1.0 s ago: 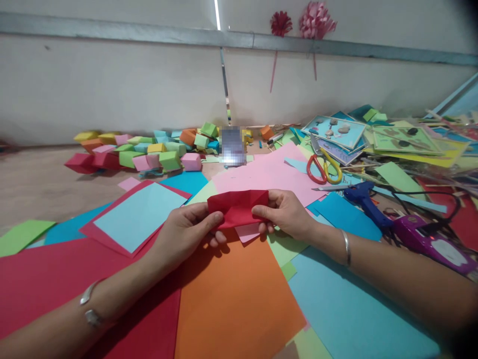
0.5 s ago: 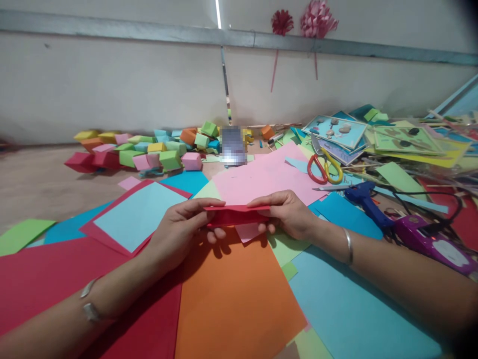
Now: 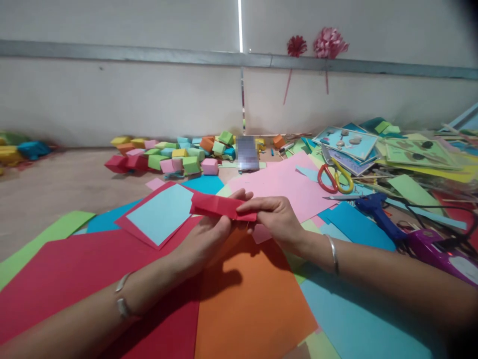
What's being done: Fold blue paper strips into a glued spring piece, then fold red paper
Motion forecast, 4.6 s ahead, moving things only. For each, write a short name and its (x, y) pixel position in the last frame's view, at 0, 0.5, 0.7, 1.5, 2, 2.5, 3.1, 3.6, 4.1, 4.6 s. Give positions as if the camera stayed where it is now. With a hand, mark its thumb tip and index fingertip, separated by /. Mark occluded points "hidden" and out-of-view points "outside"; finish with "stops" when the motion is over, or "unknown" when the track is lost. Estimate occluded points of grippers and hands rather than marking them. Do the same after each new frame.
folded red paper: (223, 207) (225, 213) (227, 219) (235, 228) (245, 206) (239, 223) (237, 225) (240, 234) (232, 235) (232, 240)
left hand: (237, 210)/(248, 195) (239, 211)/(245, 203) (241, 216)/(246, 208) (243, 224)/(245, 226) (237, 219)/(249, 214) (240, 222)/(236, 228) (240, 225)/(239, 235) (241, 226)/(238, 240) (234, 222)/(229, 229) (232, 218)/(227, 228)
right hand: (250, 214)/(237, 209) (257, 202)/(238, 203) (251, 208)/(237, 217) (244, 218)/(243, 227) (259, 190)/(260, 198) (246, 215)/(251, 222) (244, 218)/(253, 225) (250, 218)/(254, 207) (233, 224)/(244, 217) (236, 219)/(250, 230)

